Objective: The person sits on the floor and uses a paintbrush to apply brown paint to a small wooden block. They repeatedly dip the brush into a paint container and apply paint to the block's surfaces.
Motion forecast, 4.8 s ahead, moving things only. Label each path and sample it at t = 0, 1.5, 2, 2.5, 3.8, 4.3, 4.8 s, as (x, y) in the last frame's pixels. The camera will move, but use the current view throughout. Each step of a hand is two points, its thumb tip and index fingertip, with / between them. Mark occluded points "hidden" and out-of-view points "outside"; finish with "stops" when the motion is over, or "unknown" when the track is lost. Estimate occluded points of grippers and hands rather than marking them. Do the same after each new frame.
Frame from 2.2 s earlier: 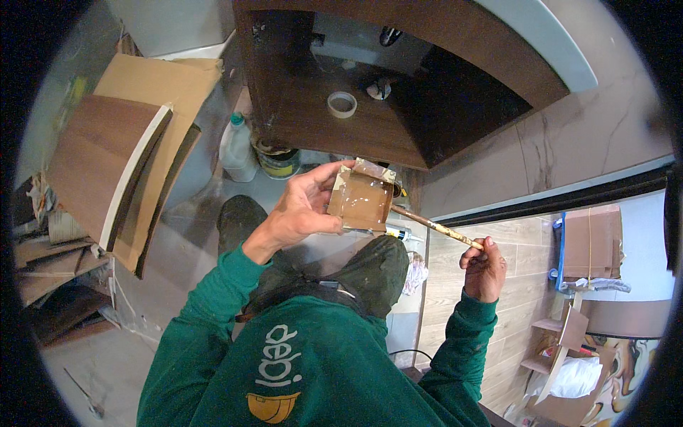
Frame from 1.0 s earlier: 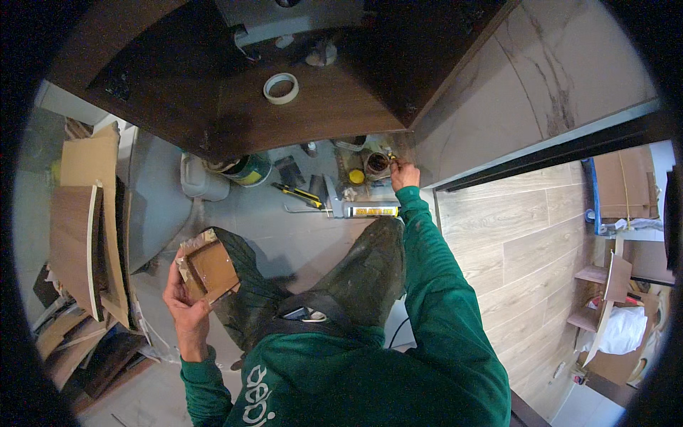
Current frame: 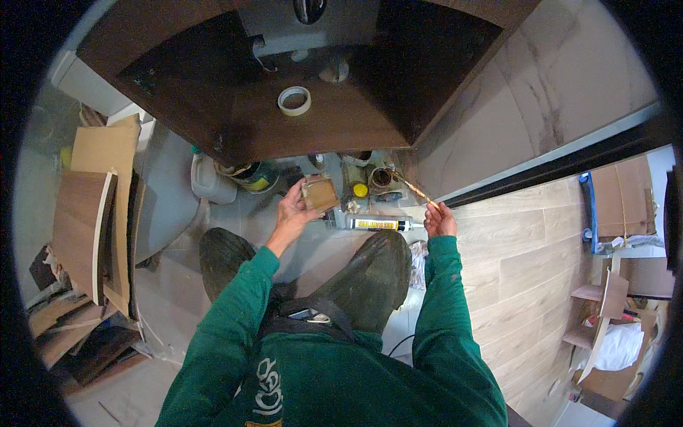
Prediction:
small square cardboard paint tray: (319, 194) (295, 213) (286, 212) (287, 215) (288, 222) stops
long wooden paintbrush: (416, 191) (353, 231) (339, 232) (343, 247) (351, 279) (343, 278) (327, 278)
left hand: (321, 212)/(309, 177) (282, 242)/(284, 174) (276, 245)/(276, 175) (275, 246)/(275, 179) (269, 254)/(275, 182) (275, 252)/(279, 182) (278, 249)/(278, 183)
right hand: (443, 202)/(434, 202) (406, 272)/(397, 260) (398, 267)/(391, 257) (390, 275)/(382, 265) (358, 278)/(351, 267) (363, 278)/(359, 267) (341, 285)/(338, 276)

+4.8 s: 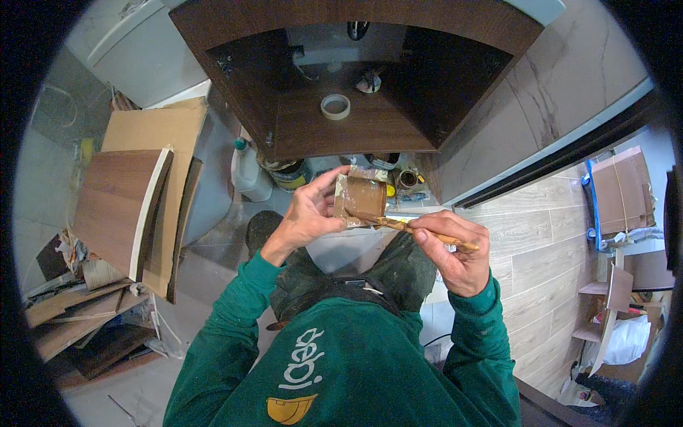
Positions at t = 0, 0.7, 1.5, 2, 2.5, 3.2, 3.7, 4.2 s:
small square cardboard paint tray: (361, 197) (359, 201) (357, 219) (355, 216) (348, 212) (334, 215) stops
long wooden paintbrush: (410, 228) (430, 207) (431, 224) (432, 238) (420, 227) (419, 232) (435, 236) (440, 217)
left hand: (348, 222)/(347, 167) (344, 225)/(346, 171) (335, 243)/(353, 189) (337, 239)/(351, 185) (332, 239)/(341, 182) (310, 243)/(325, 179) (309, 246)/(324, 180) (317, 244)/(323, 178)
right hand: (422, 233)/(419, 226) (441, 210)/(435, 211) (430, 234)/(425, 226) (435, 239)/(430, 229) (432, 226)/(430, 220) (464, 234)/(451, 227) (481, 247)/(471, 234) (495, 216)/(477, 214)

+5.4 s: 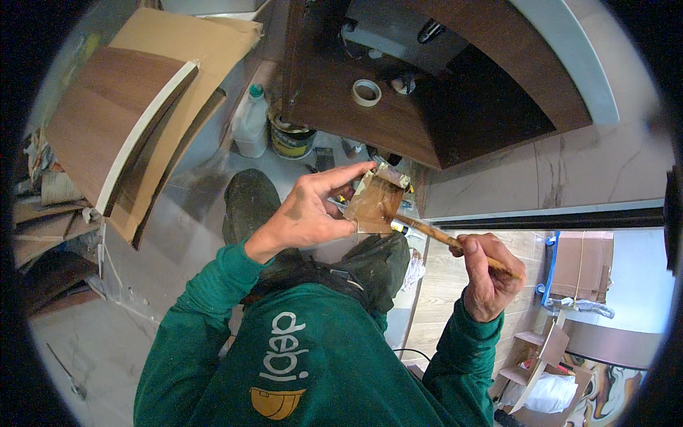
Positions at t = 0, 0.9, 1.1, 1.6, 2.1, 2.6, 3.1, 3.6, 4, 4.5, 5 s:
small square cardboard paint tray: (377, 200) (375, 193) (373, 190) (306, 189) (216, 189) (186, 184) (130, 254) (127, 288) (129, 281) (134, 278) (149, 276)
long wooden paintbrush: (452, 242) (446, 231) (432, 234) (396, 207) (350, 192) (326, 186) (273, 158) (210, 136) (212, 129) (209, 130) (249, 111)
left hand: (349, 222)/(370, 162) (354, 218)/(372, 159) (352, 214)/(370, 155) (290, 218)/(298, 154) (202, 225)/(208, 159) (175, 220)/(177, 155) (126, 291)/(109, 222) (126, 322)/(111, 266) (125, 314)/(116, 261) (131, 311)/(121, 258) (146, 310)/(135, 257)
right hand: (470, 241)/(466, 237) (463, 237)/(456, 230) (454, 241)/(448, 236) (443, 219)/(428, 208) (408, 213)/(395, 191) (375, 200)/(363, 182) (321, 153)/(306, 146) (237, 135)/(233, 125) (238, 127)/(234, 119) (234, 126)/(232, 118) (282, 106)/(279, 98)

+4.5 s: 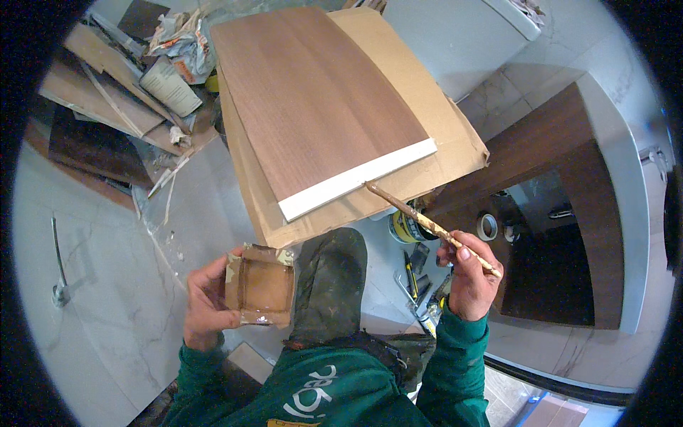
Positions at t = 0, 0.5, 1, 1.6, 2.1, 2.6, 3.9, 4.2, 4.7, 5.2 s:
small square cardboard paint tray: (260, 286) (275, 293) (297, 290) (295, 288) (296, 286) (340, 290) (435, 319) (438, 322) (440, 327) (439, 301)
long wooden paintbrush: (433, 227) (464, 234) (421, 245) (439, 233) (442, 223) (472, 307) (481, 343) (464, 342) (430, 339) (431, 311)
left hand: (243, 319)/(244, 249) (258, 325)/(258, 258) (286, 320)/(281, 250) (284, 317)/(280, 252) (289, 314)/(282, 250) (337, 319)/(332, 249) (427, 349)/(430, 285) (427, 349)/(437, 298) (428, 350)/(441, 311) (430, 324)/(439, 282)
right hand: (463, 249)/(456, 235) (496, 258)/(488, 242) (448, 270)/(444, 253) (465, 254)/(459, 240) (465, 240)/(459, 227) (508, 317)/(496, 306) (489, 360)/(487, 347) (464, 361)/(464, 349) (417, 352)/(427, 347) (428, 326)/(431, 318)

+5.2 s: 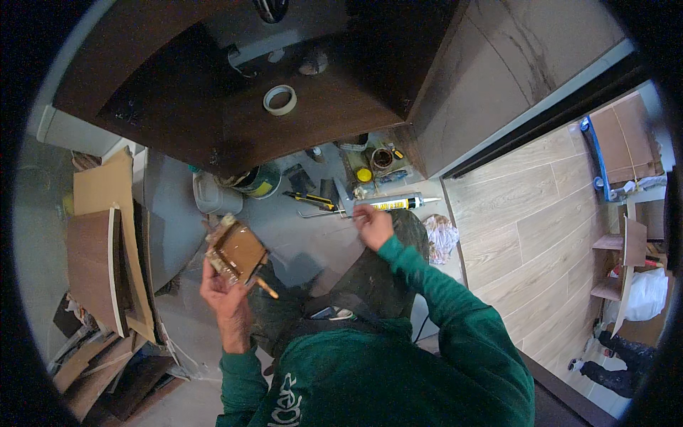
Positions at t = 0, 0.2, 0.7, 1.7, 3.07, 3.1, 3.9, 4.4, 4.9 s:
small square cardboard paint tray: (237, 251) (215, 270) (193, 296) (202, 285) (206, 288) (205, 288) (211, 281) (208, 270) (188, 284)
long wooden paintbrush: (241, 266) (223, 278) (203, 301) (211, 292) (214, 297) (214, 297) (219, 291) (211, 281) (186, 297)
glass jar of brown paint: (381, 160) (381, 160) (381, 160) (381, 160) (379, 165) (379, 166) (377, 167) (386, 164) (441, 202)
round jar lid, yellow inside: (364, 175) (364, 175) (364, 175) (380, 175) (380, 162) (380, 162) (378, 166) (388, 162) (449, 201)
left hand: (249, 277)/(219, 240) (228, 290)/(200, 258) (203, 313)/(180, 289) (211, 306)/(187, 278) (217, 307)/(190, 279) (217, 306)/(189, 279) (224, 312)/(197, 272) (220, 297)/(184, 260) (204, 322)/(164, 266)
right hand: (359, 220)/(354, 210) (378, 187)/(374, 185) (372, 185)/(365, 183) (372, 176)/(380, 175) (375, 167)/(386, 164) (376, 168)/(386, 164) (371, 165)/(386, 160) (386, 162)/(400, 153) (455, 199)/(434, 189)

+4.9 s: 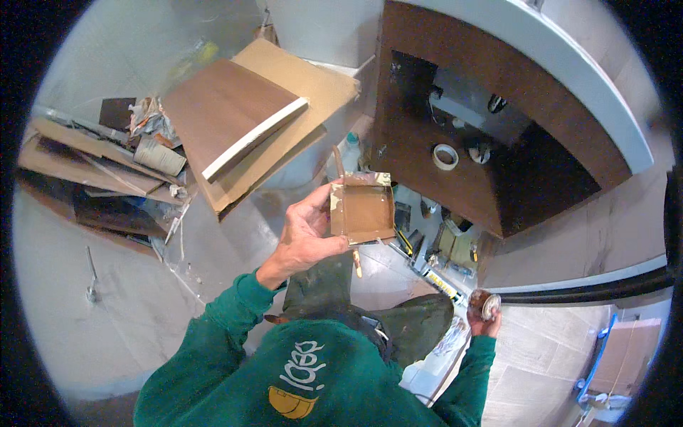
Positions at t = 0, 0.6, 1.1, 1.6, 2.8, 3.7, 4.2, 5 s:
small square cardboard paint tray: (363, 208) (151, 107) (139, 42) hidden hidden hidden (55, 103) (79, 109)
long wooden paintbrush: (348, 213) (168, 166) (128, 77) hidden hidden hidden (53, 108) (78, 110)
glass jar of brown paint: (485, 305) (457, 277) (331, 61) outside (75, 68) (112, 64) (176, 81) (188, 71)
round jar lid, yellow inside: (492, 307) (474, 286) (359, 39) hidden (77, 55) (116, 54) (178, 74) (189, 67)
left hand: (347, 240)/(349, 179) (145, 149)/(139, 100) (119, 60)/(125, 48) unknown
right hand: (495, 310)/(485, 294) (481, 290)/(474, 306) (361, 20)/(326, 55) unknown

